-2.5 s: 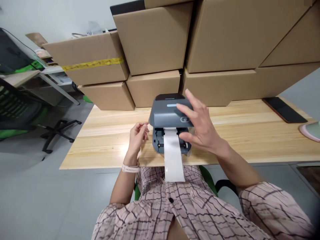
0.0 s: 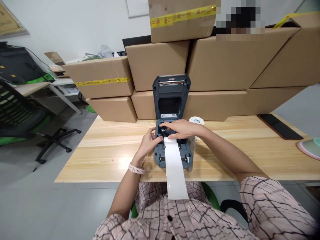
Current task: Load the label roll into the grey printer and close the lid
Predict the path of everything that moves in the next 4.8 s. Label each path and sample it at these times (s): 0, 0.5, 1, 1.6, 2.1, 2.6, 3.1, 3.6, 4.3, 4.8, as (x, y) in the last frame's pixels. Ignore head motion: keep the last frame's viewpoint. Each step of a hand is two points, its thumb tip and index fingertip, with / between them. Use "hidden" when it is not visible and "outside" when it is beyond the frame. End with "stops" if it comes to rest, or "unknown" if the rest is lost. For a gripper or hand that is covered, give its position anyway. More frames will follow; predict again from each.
small narrow white label roll: (170, 139) (168, 138) (212, 136) (220, 133) stops
large wide white label roll: (197, 123) (197, 123) (197, 123) (197, 123) (196, 123) (169, 131) (169, 134) stops
left hand: (162, 137)/(158, 128) (160, 137)/(159, 128) (161, 137)/(160, 128) (159, 137)/(162, 128) (159, 138)/(162, 129) (158, 137)/(161, 129) (158, 137)/(161, 130) (159, 137)/(161, 129) (160, 136)/(158, 127) (167, 154)/(151, 136)
right hand: (169, 137)/(160, 126) (166, 136)/(156, 124) (212, 141)/(196, 126) (219, 129)/(214, 114) (197, 127)/(191, 118) (172, 140)/(166, 129) (167, 142)/(162, 131) (173, 178)/(164, 155) (168, 182)/(161, 154) (199, 111)/(196, 90)

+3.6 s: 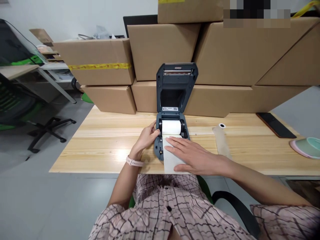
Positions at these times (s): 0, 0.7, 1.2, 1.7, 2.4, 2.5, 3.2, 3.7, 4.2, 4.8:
grey printer lid: (175, 86) (175, 86) (175, 86) (179, 93) (174, 133) (174, 132) (174, 135) (174, 135) (173, 133) (178, 93)
left hand: (159, 130)/(161, 122) (160, 130)/(159, 120) (167, 148)/(151, 129) (162, 147)/(149, 129) (163, 141)/(152, 126) (163, 142)/(154, 126) (157, 159)/(156, 164) (168, 167)/(164, 175) (158, 151)/(153, 135) (154, 114)/(153, 103)
right hand: (173, 171)/(164, 149) (167, 175)/(162, 148) (207, 103)/(205, 81) (213, 84)/(192, 77) (193, 159)/(182, 146) (194, 157)/(182, 147) (191, 154)/(181, 148) (174, 152)/(172, 149) (196, 149)/(194, 135) (194, 106)/(199, 84)

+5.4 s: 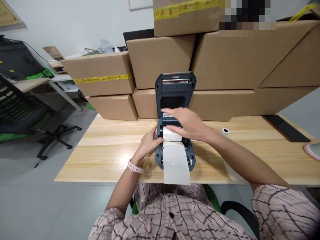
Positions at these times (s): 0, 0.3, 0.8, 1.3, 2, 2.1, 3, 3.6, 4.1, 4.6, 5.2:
grey printer lid: (174, 94) (174, 94) (174, 94) (174, 94) (174, 94) (174, 94) (174, 94) (174, 94) (174, 94) (174, 116) (174, 139)
small narrow white label roll: (225, 133) (225, 133) (225, 133) (225, 133) (185, 132) (173, 132) (172, 138) stops
large wide white label roll: (173, 134) (172, 135) (210, 123) (204, 124) stops
left hand: (161, 138)/(159, 124) (160, 139)/(161, 126) (160, 139)/(161, 125) (159, 139)/(160, 124) (159, 139)/(160, 124) (159, 139)/(160, 125) (163, 137)/(160, 124) (166, 137)/(160, 125) (167, 136)/(160, 124) (160, 138)/(158, 131) (169, 147)/(157, 128)
right hand: (169, 124)/(163, 106) (167, 142)/(158, 122) (211, 129)/(194, 106) (212, 125)/(206, 108) (188, 138)/(179, 131) (174, 136)/(168, 131) (175, 158)/(167, 153) (174, 164)/(165, 158) (177, 170)/(168, 161) unknown

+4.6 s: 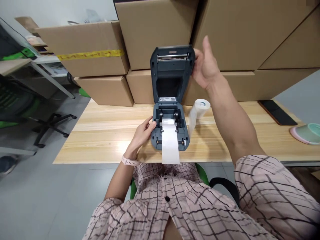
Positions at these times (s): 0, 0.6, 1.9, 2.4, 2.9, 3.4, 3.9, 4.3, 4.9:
grey printer lid: (170, 98) (170, 122) (169, 121) (173, 98) (172, 74) stops
small narrow white label roll: (168, 122) (168, 122) (168, 122) (168, 122) (168, 122) (168, 121) (169, 124) (169, 124) (210, 121)
left hand: (155, 121)/(153, 115) (164, 128)/(153, 112) (149, 141)/(150, 151) (153, 117)/(152, 116) (162, 120)/(156, 111) (157, 122)/(156, 111) stops

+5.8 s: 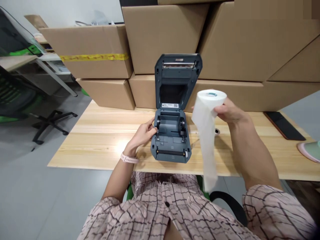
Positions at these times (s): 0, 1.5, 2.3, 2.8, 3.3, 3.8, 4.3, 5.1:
grey printer lid: (177, 80) (177, 80) (177, 80) (178, 104) (171, 132) stops
large wide white label roll: (210, 106) (170, 126) stops
left hand: (157, 129)/(159, 118) (158, 129)/(157, 117) (158, 131)/(157, 123) (140, 132)/(139, 123) (161, 136)/(149, 119) (152, 147)/(149, 138) (168, 165)/(164, 177) (153, 153)/(152, 134)
right hand: (208, 111)/(197, 99) (165, 166)/(158, 151) (196, 126)/(192, 105) (224, 91)/(188, 92) (187, 150)/(178, 137) (187, 151)/(176, 142) (184, 151)/(177, 145) (192, 155)/(193, 136)

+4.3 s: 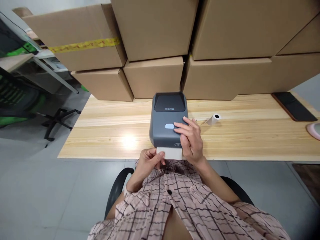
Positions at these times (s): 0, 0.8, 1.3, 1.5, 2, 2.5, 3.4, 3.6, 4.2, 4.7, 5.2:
grey printer lid: (170, 119) (170, 120) (173, 85) (172, 68) (172, 63) stops
small narrow white label roll: (215, 119) (215, 119) (215, 119) (215, 119) (215, 119) (215, 119) (215, 119) (215, 119) (167, 111) (167, 118) (168, 118)
large wide white label roll: (168, 114) (168, 114) (168, 114) (168, 114) (168, 114) (169, 115) (200, 100) stops
left hand: (167, 150)/(164, 162) (151, 140)/(149, 122) (141, 102)/(145, 90) (154, 108)/(152, 97) (158, 118)/(155, 104) (154, 119)/(158, 107) (155, 119)/(156, 104) (155, 119)/(156, 104) (155, 119)/(156, 105) (155, 119)/(157, 105) (159, 118)/(157, 105)
right hand: (182, 136)/(174, 131) (190, 140)/(192, 122) (191, 96)/(196, 66) (188, 59)/(194, 34) (173, 79)/(178, 47) (168, 123)/(153, 101) (199, 104)/(201, 84) (217, 107)/(213, 94) (166, 116)/(163, 112) (163, 121)/(159, 119) (172, 166)/(163, 134)

